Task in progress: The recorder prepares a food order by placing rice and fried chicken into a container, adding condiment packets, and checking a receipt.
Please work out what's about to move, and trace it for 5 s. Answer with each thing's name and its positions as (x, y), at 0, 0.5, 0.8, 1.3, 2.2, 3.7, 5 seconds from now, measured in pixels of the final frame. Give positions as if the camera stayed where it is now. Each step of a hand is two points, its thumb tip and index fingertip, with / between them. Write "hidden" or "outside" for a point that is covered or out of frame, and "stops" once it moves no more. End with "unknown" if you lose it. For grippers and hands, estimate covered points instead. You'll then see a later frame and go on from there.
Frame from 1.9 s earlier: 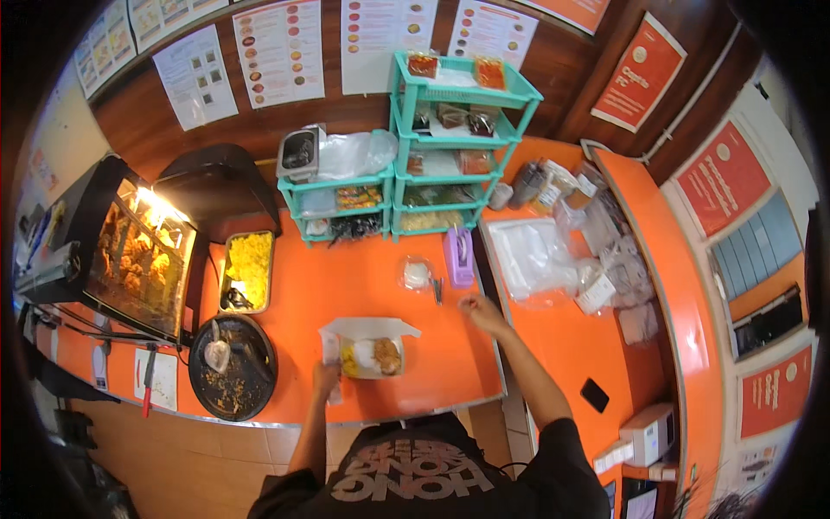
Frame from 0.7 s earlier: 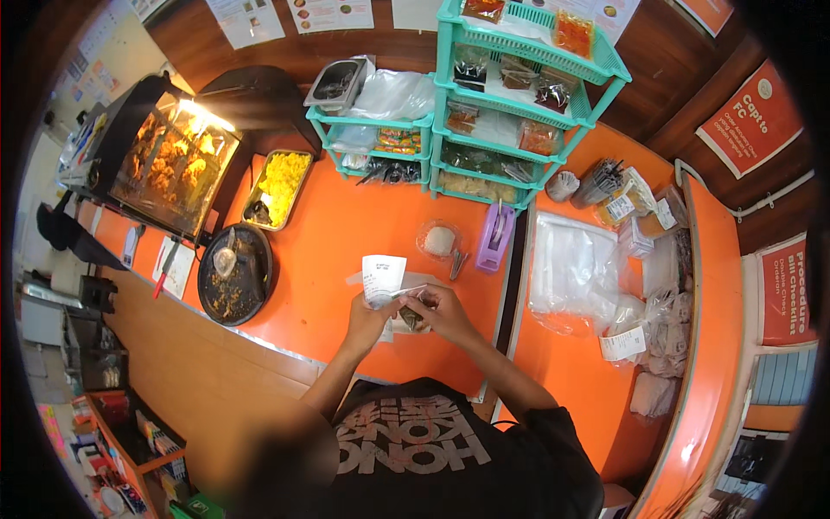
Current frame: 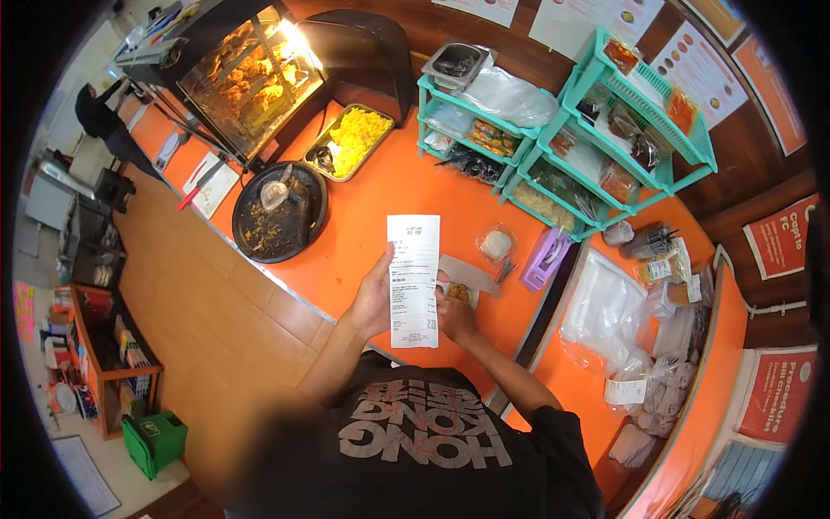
white paper receipt: (414, 282) (422, 281) (405, 280) (392, 282) (386, 278) (406, 280) (500, 319)
red sauce packet: (619, 183) (619, 183) (619, 183) (619, 187) (449, 303) hidden (460, 302)
left hand: (388, 244)/(439, 256) (399, 242)/(450, 261) (391, 250)/(431, 262) (376, 254)/(412, 262) (363, 246)/(409, 258) (382, 240)/(437, 257) (432, 262)/(432, 242)
right hand: (435, 306)/(438, 308) (446, 310)/(450, 310) (556, 222)/(559, 218) (632, 192)/(634, 192) (451, 306)/(456, 306) (444, 312)/(448, 313) (509, 312)/(518, 298)

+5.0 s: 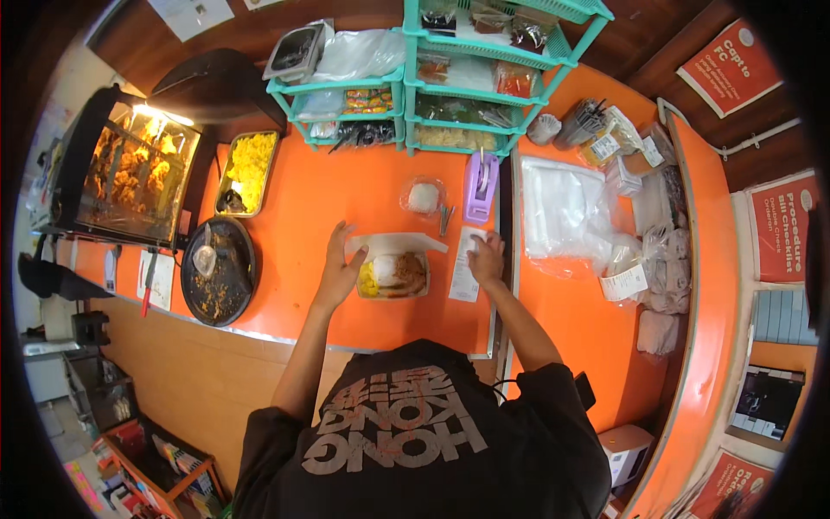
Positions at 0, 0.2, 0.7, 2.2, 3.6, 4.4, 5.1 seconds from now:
left hand: (363, 247)/(356, 228) (364, 250)/(358, 233) (373, 290)/(365, 280) (355, 284)/(356, 274) (382, 302)/(352, 270) (387, 300)/(372, 266) (401, 304)/(396, 268)
right hand: (472, 254)/(475, 237) (463, 248)/(463, 231) (425, 296)/(426, 276) (424, 284)/(420, 258) (408, 291)/(412, 254) (403, 301)/(397, 270) (422, 301)/(413, 281)

